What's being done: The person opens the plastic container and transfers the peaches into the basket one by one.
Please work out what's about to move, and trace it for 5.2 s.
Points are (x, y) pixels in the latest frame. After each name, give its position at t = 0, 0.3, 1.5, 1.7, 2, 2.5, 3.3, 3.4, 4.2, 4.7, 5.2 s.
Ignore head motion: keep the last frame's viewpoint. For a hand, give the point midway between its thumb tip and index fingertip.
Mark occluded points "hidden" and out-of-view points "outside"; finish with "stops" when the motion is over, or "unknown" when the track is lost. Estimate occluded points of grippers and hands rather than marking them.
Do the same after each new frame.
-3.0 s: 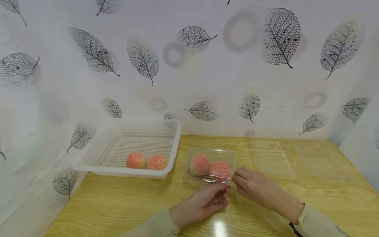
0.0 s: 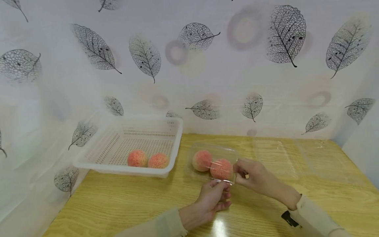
left hand: (230, 186) (230, 185) (196, 178) (197, 178) (197, 178) (197, 181) stops
right hand: (236, 177) (236, 175) (246, 171) (245, 167) (247, 162) (247, 142) (242, 139) (241, 140) (239, 148) stops

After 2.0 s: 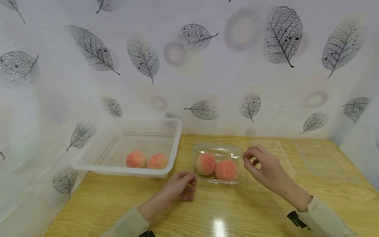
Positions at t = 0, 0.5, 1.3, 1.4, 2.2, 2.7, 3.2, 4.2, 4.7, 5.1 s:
left hand: (196, 179) (196, 181) (197, 181) (197, 181) (196, 181) (197, 182) (196, 182) (196, 183) (196, 183) (198, 193)
right hand: (245, 161) (246, 142) (240, 139) (240, 140) (237, 147) (235, 148) (235, 149) (235, 152) stops

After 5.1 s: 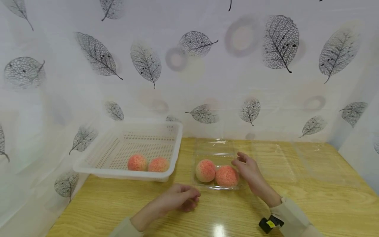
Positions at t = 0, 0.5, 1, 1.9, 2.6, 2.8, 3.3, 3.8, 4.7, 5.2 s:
pink-orange peach: (227, 176) (227, 176) (227, 176) (227, 176) (227, 176) (225, 175) (225, 173) (224, 172) (224, 169) (221, 165)
left hand: (199, 195) (198, 187) (182, 178) (135, 177) (135, 175) (136, 174) (135, 174) stops
right hand: (235, 158) (233, 159) (235, 161) (231, 164) (227, 177) (225, 176) (222, 175) (221, 174) (221, 171) (219, 166)

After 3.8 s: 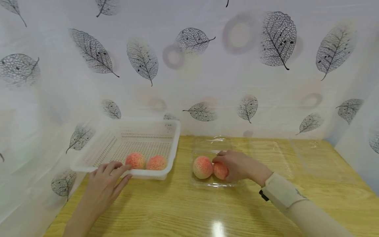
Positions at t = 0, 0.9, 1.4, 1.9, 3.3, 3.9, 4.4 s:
pink-orange peach: (222, 170) (222, 166) (219, 163) (215, 157) (198, 150) (194, 148) (191, 147)
right hand: (219, 172) (219, 169) (217, 164) (212, 159) (195, 152) (190, 150) (187, 149)

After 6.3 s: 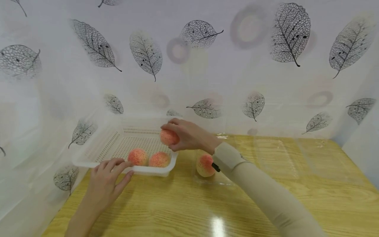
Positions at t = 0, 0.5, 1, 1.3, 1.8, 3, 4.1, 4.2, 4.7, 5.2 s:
pink-orange peach: (169, 136) (164, 135) (161, 137) (159, 139) (156, 143) (156, 144) (149, 145) stops
right hand: (166, 138) (160, 137) (157, 139) (155, 140) (153, 144) (159, 143) (158, 145) (157, 145) (156, 146) (156, 141)

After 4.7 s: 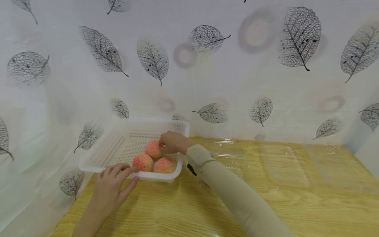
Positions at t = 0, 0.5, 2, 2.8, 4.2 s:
right hand: (162, 150) (161, 146) (162, 149) (168, 153) (186, 161)

